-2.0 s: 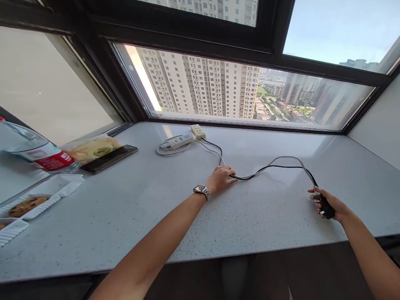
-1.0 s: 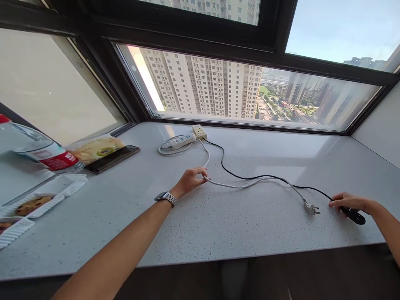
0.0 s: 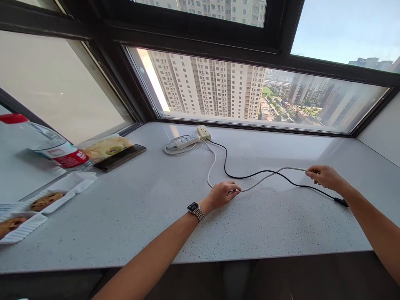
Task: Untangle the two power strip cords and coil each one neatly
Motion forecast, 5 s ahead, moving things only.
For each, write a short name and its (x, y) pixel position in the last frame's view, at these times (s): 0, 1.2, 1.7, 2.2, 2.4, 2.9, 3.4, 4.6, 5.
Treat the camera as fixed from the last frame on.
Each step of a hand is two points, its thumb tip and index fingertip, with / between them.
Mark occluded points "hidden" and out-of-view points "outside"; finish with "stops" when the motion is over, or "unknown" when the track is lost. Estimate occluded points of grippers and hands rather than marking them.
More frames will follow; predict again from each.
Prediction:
cream power strip with black cord: (203, 133) (203, 133) (218, 140) (250, 146) (250, 147) (251, 147) (250, 147) stops
white power strip with white cord: (186, 141) (187, 142) (178, 139) (170, 136) stops
left hand: (237, 192)/(240, 193) (230, 183)/(228, 185) unknown
right hand: (304, 173)/(307, 177) (301, 160)/(300, 164) (355, 151)/(356, 154) (343, 160)/(344, 163) (296, 173)/(294, 175) (327, 198)/(337, 193) (339, 173)/(367, 170) (281, 143)/(283, 155) (261, 154)/(266, 169)

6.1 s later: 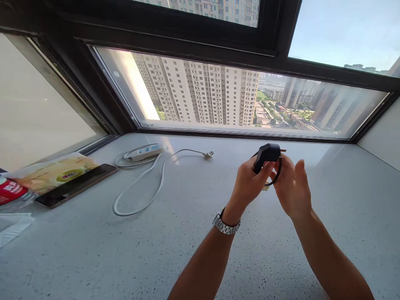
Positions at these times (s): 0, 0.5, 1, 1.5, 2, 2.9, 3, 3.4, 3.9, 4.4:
cream power strip with black cord: (266, 177) (252, 180) (252, 202) (265, 195) (319, 195) (376, 213) stops
left hand: (273, 162)/(266, 172) (246, 150)/(239, 176) (249, 161)/(242, 175) (244, 171)/(235, 177) (249, 176)/(241, 183) (231, 178)/(227, 172) (205, 178)/(197, 167) (173, 192)/(177, 186) (215, 192)/(212, 179) (215, 194)/(209, 186)
right hand: (298, 159)/(269, 158) (245, 187)/(251, 168) (238, 187)/(236, 193) (234, 196)/(233, 200) (280, 182)/(279, 187) (244, 204)/(255, 216) (236, 211)/(245, 220) (235, 210)/(242, 220) (241, 201)/(240, 208) (243, 200)/(240, 208)

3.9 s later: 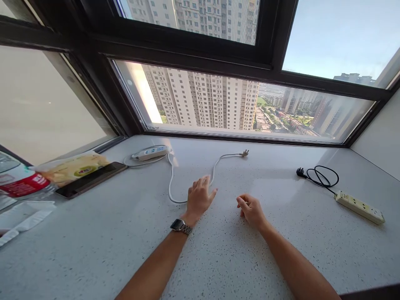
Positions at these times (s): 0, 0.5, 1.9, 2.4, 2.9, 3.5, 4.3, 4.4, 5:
white power strip with white cord: (151, 153) (149, 152) (140, 153) (156, 157) (183, 173) (184, 174) (243, 203) (235, 205) (229, 223)
left hand: (215, 190)/(212, 178) (214, 191)/(209, 184) (226, 177)/(233, 191) unknown
right hand: (238, 197)/(237, 204) (240, 196)/(237, 204) (243, 203)/(240, 209) (232, 216)/(242, 220) (263, 185)/(263, 200) (225, 233)/(233, 229) (259, 192)/(263, 200) (260, 191)/(256, 197) (238, 213)/(251, 218)

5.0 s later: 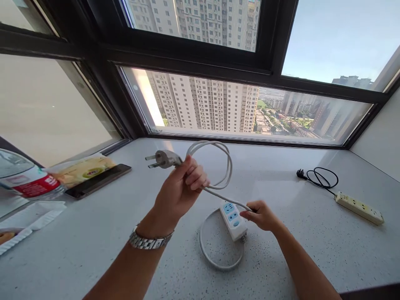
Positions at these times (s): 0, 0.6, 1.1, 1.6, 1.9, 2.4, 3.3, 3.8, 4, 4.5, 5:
white power strip with white cord: (233, 220) (258, 241) (228, 183) (245, 179) (260, 182) (247, 195) (230, 208) (234, 210) (236, 210) (235, 207) (239, 205)
left hand: (195, 154)/(188, 176) (176, 184)/(162, 209) (234, 175)/(225, 191) (152, 150)/(158, 180) (215, 182)/(205, 199) (250, 198)/(239, 202) (233, 189)/(233, 195) (234, 195)/(223, 198) (233, 194)/(221, 192) (237, 224)/(239, 197) (235, 226)/(237, 192)
right hand: (240, 213)/(253, 218) (279, 179)/(280, 189) (224, 206)/(230, 212) (242, 191)/(250, 195) (254, 176)/(256, 176) (261, 170)/(255, 167) (243, 181)/(246, 175) (235, 195)/(240, 186) (236, 196)/(241, 188) (241, 194)/(244, 186) (249, 189)/(248, 183)

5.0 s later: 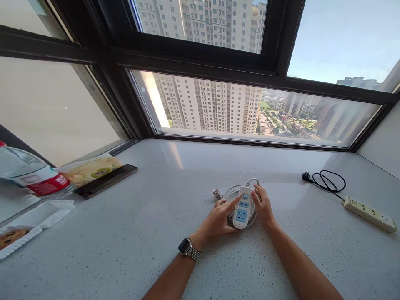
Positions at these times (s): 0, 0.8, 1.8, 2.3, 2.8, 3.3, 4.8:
white power strip with white cord: (243, 208) (247, 195) (250, 203) (250, 202) (251, 202) (255, 193) (293, 157)
left hand: (239, 229)/(241, 194) (242, 212)/(241, 199) (246, 218)/(244, 194) (235, 204)/(237, 196) (240, 234)/(246, 204) (233, 213)/(240, 203) (236, 205)/(237, 210)
right hand: (253, 192)/(252, 185) (249, 196)/(254, 184) (259, 190)/(259, 189) (260, 189)/(262, 186) (263, 188)/(264, 184) (228, 223)/(225, 202) (243, 220)/(255, 227)

